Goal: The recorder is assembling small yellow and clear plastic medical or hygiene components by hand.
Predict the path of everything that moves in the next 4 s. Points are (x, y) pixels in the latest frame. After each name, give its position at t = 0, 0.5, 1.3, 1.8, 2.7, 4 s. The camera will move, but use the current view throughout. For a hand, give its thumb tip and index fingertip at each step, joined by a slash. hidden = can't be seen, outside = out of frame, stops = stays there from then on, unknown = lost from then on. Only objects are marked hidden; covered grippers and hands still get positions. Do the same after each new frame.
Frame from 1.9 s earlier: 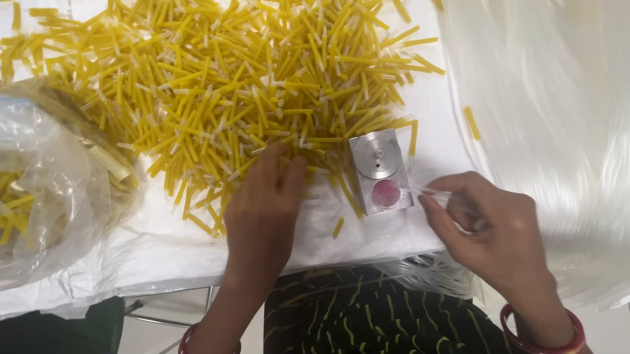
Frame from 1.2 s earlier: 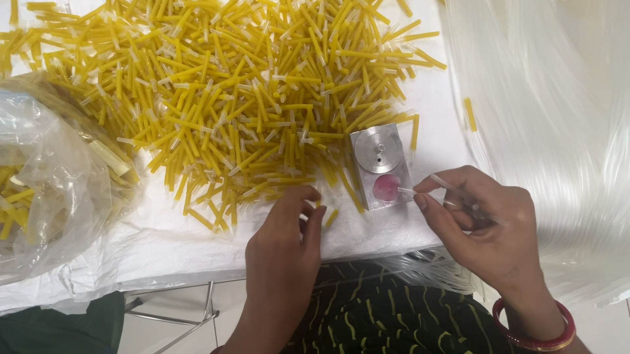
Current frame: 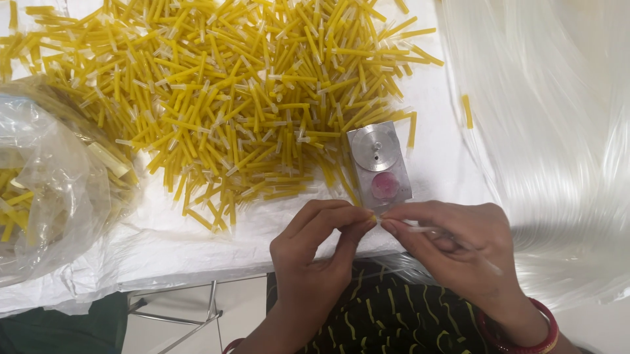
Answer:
short yellow tube connector: hidden hidden (343, 173) (369, 209) hidden hidden
thin clear tube: hidden hidden (416, 188) (415, 215) (407, 222) hidden
left hand: (367, 223)/(363, 212) (364, 235)/(374, 224) (340, 183)/(329, 183) (365, 215)/(361, 201) (382, 271)/(376, 226) (369, 212)/(363, 200)
right hand: (391, 224)/(390, 209) (389, 230)/(377, 222) (408, 191)/(414, 179) (392, 215)/(391, 192) (404, 219)/(399, 168) (394, 209)/(394, 193)

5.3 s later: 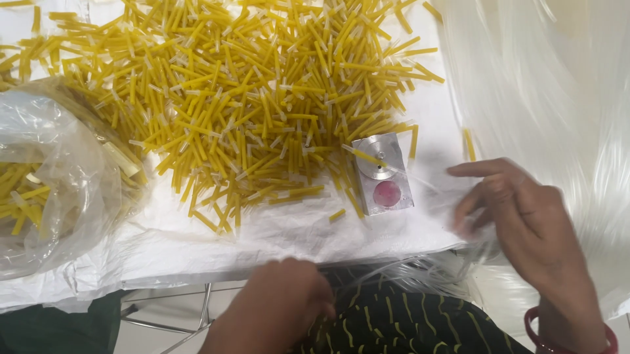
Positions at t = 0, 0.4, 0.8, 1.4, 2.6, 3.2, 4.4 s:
short yellow tube connector: hidden hidden (340, 153) (386, 212) hidden hidden hidden
clear tube with yellow connector: (394, 170) (394, 170) (394, 170) (403, 154) (401, 157) (450, 142) (450, 142)
thin clear tube: hidden (416, 214) (400, 191) (408, 215) (396, 242) hidden hidden
thin clear tube: hidden hidden hidden hidden hidden (400, 199) (402, 235)
left hand: (325, 312)/(327, 309) (337, 219)/(350, 200) (312, 171)/(326, 150) (376, 218)/(376, 203) (386, 249)/(389, 234) (327, 204)/(323, 193) (380, 242)/(392, 229)
right hand: (490, 177)/(454, 176) (436, 225)/(427, 213) (404, 196)/(409, 187) (402, 216)/(400, 194) (406, 266)/(410, 195) (410, 209)/(401, 196) (406, 244)/(398, 233)

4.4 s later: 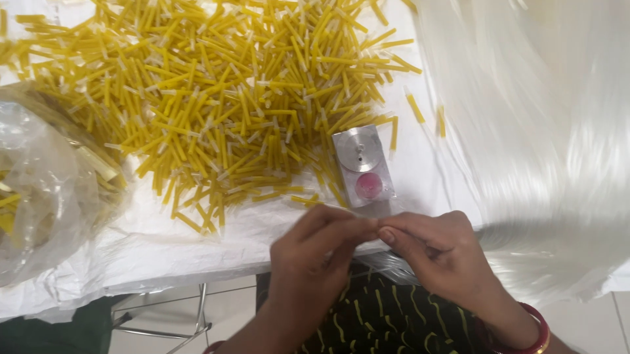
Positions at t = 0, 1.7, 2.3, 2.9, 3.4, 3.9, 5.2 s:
bundle of long clear tubes: hidden outside outside outside outside outside (569, 269)
left hand: (363, 236)/(373, 222) (425, 226)/(441, 180) (540, 53)/(545, 53) (521, 42)/(521, 51) outside outside (592, 313)/(575, 263)
right hand: (389, 238)/(381, 228) (513, 313)/(488, 278) outside outside outside outside unknown

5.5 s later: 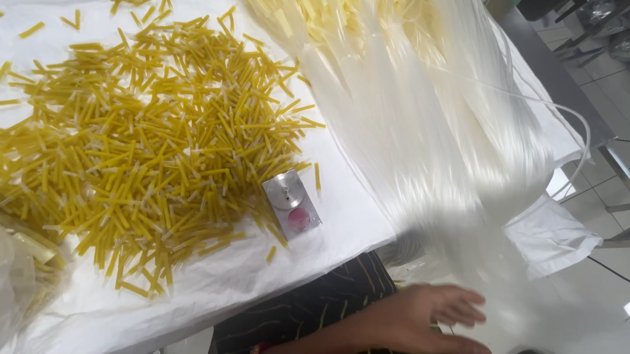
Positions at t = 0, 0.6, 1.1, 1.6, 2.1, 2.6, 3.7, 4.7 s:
bundle of long clear tubes: (394, 245) (331, 241) (370, 240) (332, 248) (298, 262) (317, 267) (319, 273) (334, 289)
left hand: (471, 353)/(477, 307) (367, 243)/(374, 243) (409, 255)/(395, 243) (349, 282)/(349, 274) (350, 267)/(340, 269) (372, 287)/(355, 271) (360, 279)/(357, 267) (377, 294)/(354, 259)

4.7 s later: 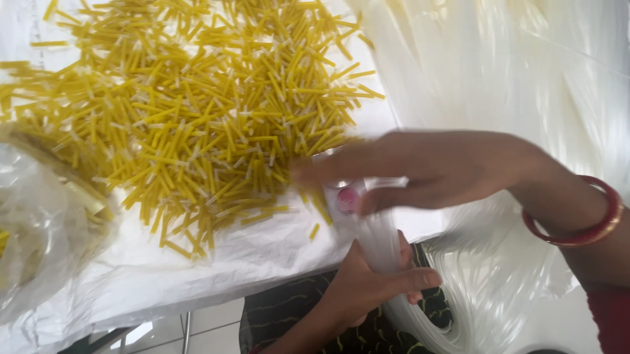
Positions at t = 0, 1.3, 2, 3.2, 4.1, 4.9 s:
bundle of long clear tubes: (389, 265) (370, 261) (396, 298) (382, 278) (377, 266) (377, 269)
left hand: (429, 275)/(404, 236) (368, 283)/(372, 232) (388, 248)/(401, 256) (359, 209)/(377, 236) (352, 205)/(370, 228) (344, 211)/(367, 231)
right hand: (363, 238)/(320, 217) (368, 307)/(368, 300) (369, 225)/(332, 162) (413, 262)/(414, 246) (397, 288)/(379, 268) (387, 277)/(380, 254)

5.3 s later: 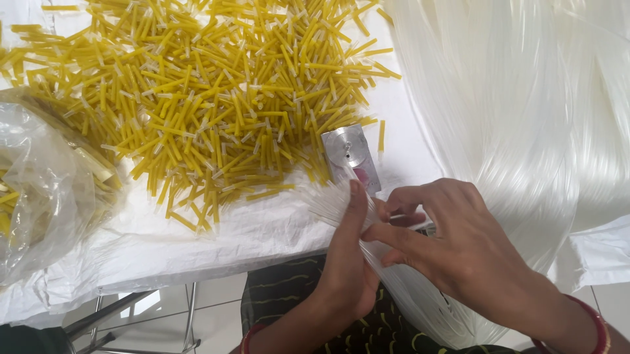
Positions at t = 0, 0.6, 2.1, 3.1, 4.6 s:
bundle of long clear tubes: (389, 265) (405, 257) (404, 274) (412, 259) (442, 226)
left hand: (348, 187)/(390, 212) (393, 217)/(420, 236) (445, 255)/(426, 261) (377, 194)/(403, 194) (330, 231)/(324, 217)
right hand: (387, 257)/(364, 228) (410, 207)/(412, 193) (460, 259)/(356, 180) (391, 273)/(375, 254) (391, 234)/(388, 225)

